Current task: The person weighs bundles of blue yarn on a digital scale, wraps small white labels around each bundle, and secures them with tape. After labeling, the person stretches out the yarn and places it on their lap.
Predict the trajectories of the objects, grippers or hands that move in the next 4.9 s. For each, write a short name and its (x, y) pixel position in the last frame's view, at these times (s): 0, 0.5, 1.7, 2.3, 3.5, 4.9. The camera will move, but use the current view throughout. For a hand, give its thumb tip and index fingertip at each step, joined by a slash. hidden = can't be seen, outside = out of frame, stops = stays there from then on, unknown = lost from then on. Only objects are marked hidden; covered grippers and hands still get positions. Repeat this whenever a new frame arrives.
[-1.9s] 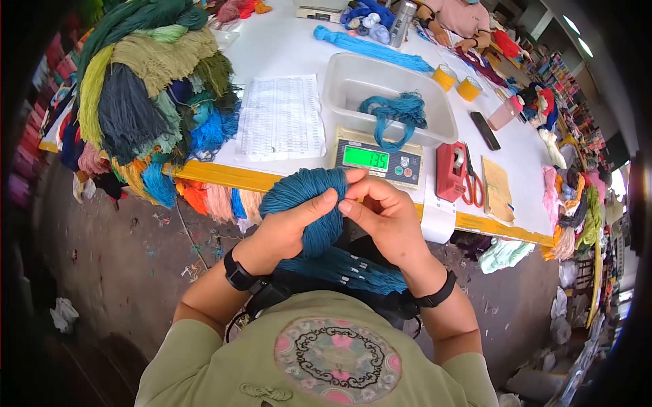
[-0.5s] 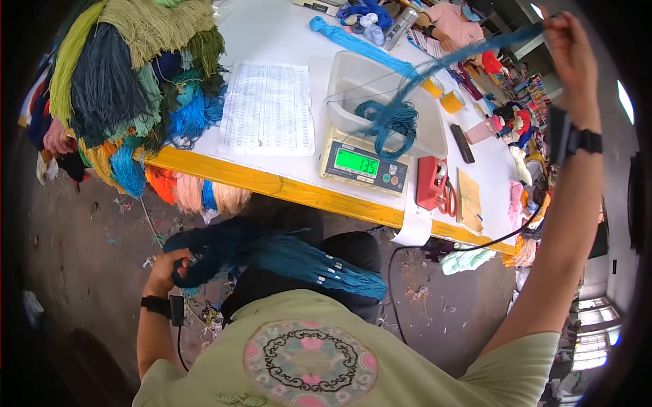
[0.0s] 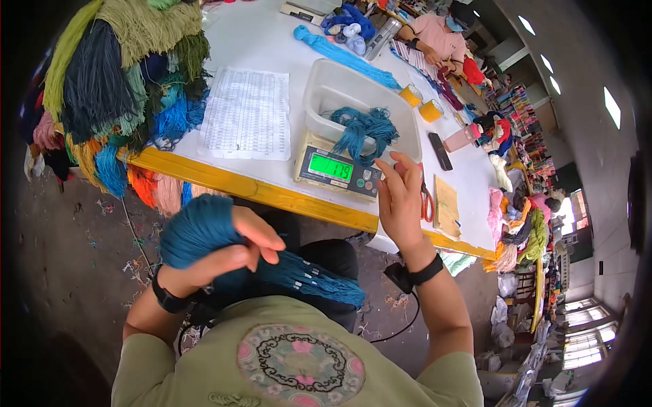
large teal yarn hank: (200, 230) (245, 246) (340, 220) (345, 220) (353, 223) (322, 234)
small teal yarn bundle: (365, 127) (364, 128) (359, 250) hidden hidden hidden
white label sheet: (383, 241) hidden (388, 229) (402, 275) (394, 213) (390, 219)
red tape dispenser: (409, 187) (409, 187) (409, 187) (409, 187) (442, 174) (404, 184)
left hand: (245, 260)/(273, 244) (299, 262)/(307, 269) (375, 240)/(388, 217) (373, 232)/(385, 226) (370, 232)/(373, 228) (351, 253)/(366, 223)
right hand: (379, 184)/(379, 163) (363, 178)/(367, 165) (408, 238)/(405, 240) (422, 279)/(425, 279) (436, 174)/(449, 163) (395, 233)/(400, 227)

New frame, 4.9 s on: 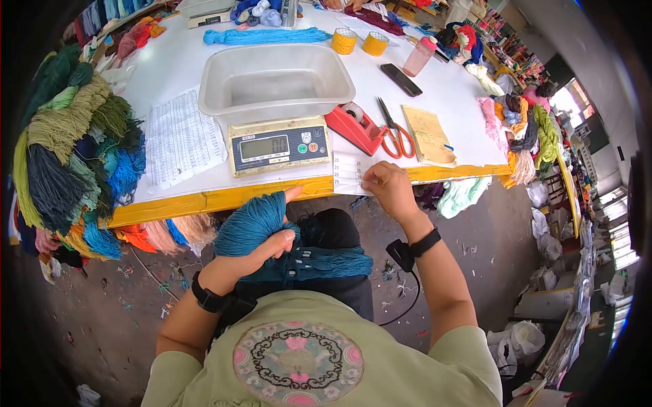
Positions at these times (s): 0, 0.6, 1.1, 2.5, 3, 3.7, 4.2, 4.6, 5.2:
large teal yarn hank: (251, 224) (241, 220) (236, 222) (172, 213) (105, 244) (180, 207) (195, 202) (117, 241) (92, 250)
small teal yarn bundle: hidden hidden (285, 226) (281, 229) (263, 257) hidden hidden hidden hidden
small teal yarn bundle: hidden hidden hidden hidden hidden hidden (241, 194) (281, 231) (385, 230)
small white label: hidden (374, 178) (295, 199) (228, 226) (296, 247) hidden hidden hidden hidden
left hand: (290, 232)/(298, 192) (283, 223)/(281, 179) (282, 219)/(268, 162) (185, 221)/(201, 228) (109, 230)/(118, 230) (209, 206)/(215, 158) (223, 213)/(240, 200) (51, 211)/(55, 209) (52, 235)/(56, 231)
right hand: (367, 186)/(370, 176) (372, 183)/(375, 179) (281, 209)/(278, 201) (364, 226)/(362, 224) (394, 250)/(395, 245) (232, 212)/(241, 205) (247, 209)/(247, 210) (396, 215)/(399, 224) (444, 195)/(442, 200)

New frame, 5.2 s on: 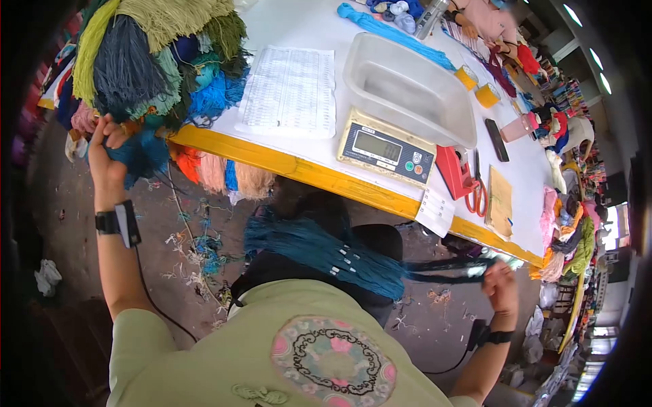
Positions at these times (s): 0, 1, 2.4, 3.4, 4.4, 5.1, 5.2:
large teal yarn hank: (141, 155) (236, 137) (333, 223) (347, 214) (320, 212) (338, 202) (339, 195)
small teal yarn bundle: (438, 271) (413, 100) (411, 143) (410, 146) (407, 145) (406, 145) (409, 140)
small white label: hidden hidden hidden (410, 228) (389, 206) (376, 225) (374, 217)
left hand: (100, 118)/(107, 117) (280, 115)/(272, 116) (376, 249)/(393, 222) (389, 243)/(397, 179) (373, 221)/(383, 165) (374, 230)/(355, 245) (369, 221)/(360, 234)
right hand: (500, 266)/(495, 268) (439, 112)/(444, 106) (374, 251)/(379, 242) (415, 229)/(418, 223) (387, 216)/(404, 203) (383, 232)/(389, 223) (388, 228)/(396, 221)

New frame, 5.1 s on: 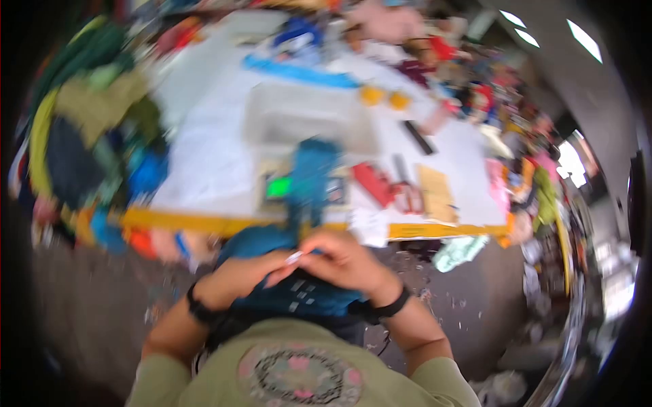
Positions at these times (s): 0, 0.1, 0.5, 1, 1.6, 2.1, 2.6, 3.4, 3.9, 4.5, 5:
large teal yarn hank: (257, 246) (257, 240) (270, 238) (197, 246) (114, 233) (240, 247) (240, 237) (146, 250) (102, 257) (176, 209) (174, 208)
small teal yarn bundle: (312, 178) (313, 173) (318, 178) (339, 219) (352, 301) hidden hidden hidden hidden hidden hidden
small teal yarn bundle: hidden hidden hidden hidden hidden hidden (282, 222) (325, 270) (385, 274) (388, 60) (312, 134)
small white label: (294, 257) (291, 250) (308, 247) (240, 265) hidden hidden hidden hidden hidden hidden hidden
left hand: (293, 262)/(284, 279) (289, 256)/(288, 268) (302, 246)/(300, 234) (205, 269)/(214, 271) (131, 231)/(142, 230) (278, 264)/(281, 218) (280, 244)/(286, 237) (61, 203)/(66, 202) (63, 224)/(69, 220) (203, 184)/(209, 194) (204, 188)/(208, 195)
right hand: (301, 261)/(304, 252) (303, 257)/(309, 249) (315, 257)/(321, 239) (386, 259)/(391, 250) (395, 285)/(389, 278) (268, 260)/(276, 247) (289, 241)/(295, 235) (406, 260)/(407, 267) (440, 252)/(436, 250) unknown

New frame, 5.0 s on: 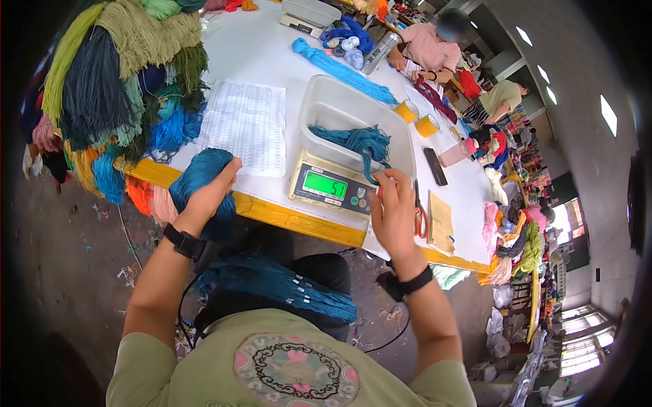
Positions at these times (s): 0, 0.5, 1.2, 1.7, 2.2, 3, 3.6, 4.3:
large teal yarn hank: (201, 175) (271, 234) (253, 226) (197, 264) (188, 256) (270, 262) (294, 258) (287, 253)
small teal yarn bundle: (359, 141) (362, 144) (362, 144) (362, 144) (362, 144) (351, 187) (315, 220) (312, 217)
thin teal yarn strands: hidden hidden (304, 221) (345, 158) (348, 135) hidden hidden hidden
left hand: (239, 163)/(240, 172) (307, 241)/(320, 221) (286, 239)/(301, 224) (196, 285)/(194, 290) (173, 262)/(183, 262) (323, 279)/(339, 256) (332, 273)/(347, 238) (327, 268)/(337, 226)
right hand: (375, 192)/(376, 180) (302, 244)/(304, 236) (313, 233)/(307, 235) (501, 67)/(485, 75) (395, 152)/(394, 152) (316, 286)/(312, 278) (378, 238)/(381, 229) (374, 238)/(378, 230)

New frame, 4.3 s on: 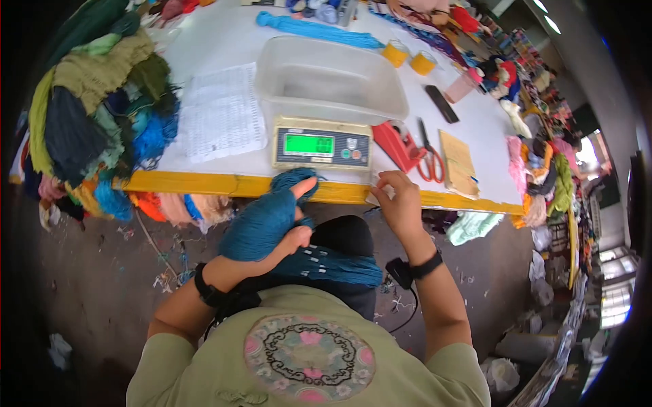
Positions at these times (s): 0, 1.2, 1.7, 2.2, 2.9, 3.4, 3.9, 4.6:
large teal yarn hank: (259, 226) (257, 214) (238, 211) (115, 225) (204, 190) (226, 187) (224, 191) (132, 237)
small teal yarn bundle: (293, 181) (299, 186) (319, 209) (282, 258) hidden hidden hidden hidden
small teal yarn bundle: hidden hidden hidden hidden hidden (285, 169) (281, 172) (375, 248)
small white label: (375, 183) (309, 225) (294, 214) (321, 257) hidden hidden hidden hidden
left hand: (307, 235)/(310, 185) (302, 227)/(294, 243) (289, 212)/(286, 202) (126, 215)/(133, 224) (206, 201)/(262, 147) (268, 192)/(282, 165) (266, 192)/(287, 177) (43, 201)/(46, 198)
right hand: (376, 191)/(379, 182) (310, 232)/(312, 220) (324, 229)/(325, 207) (430, 258)/(429, 261) (249, 210)/(256, 195) (288, 186)/(291, 181) (284, 197)/(281, 197) (458, 229)/(457, 238)

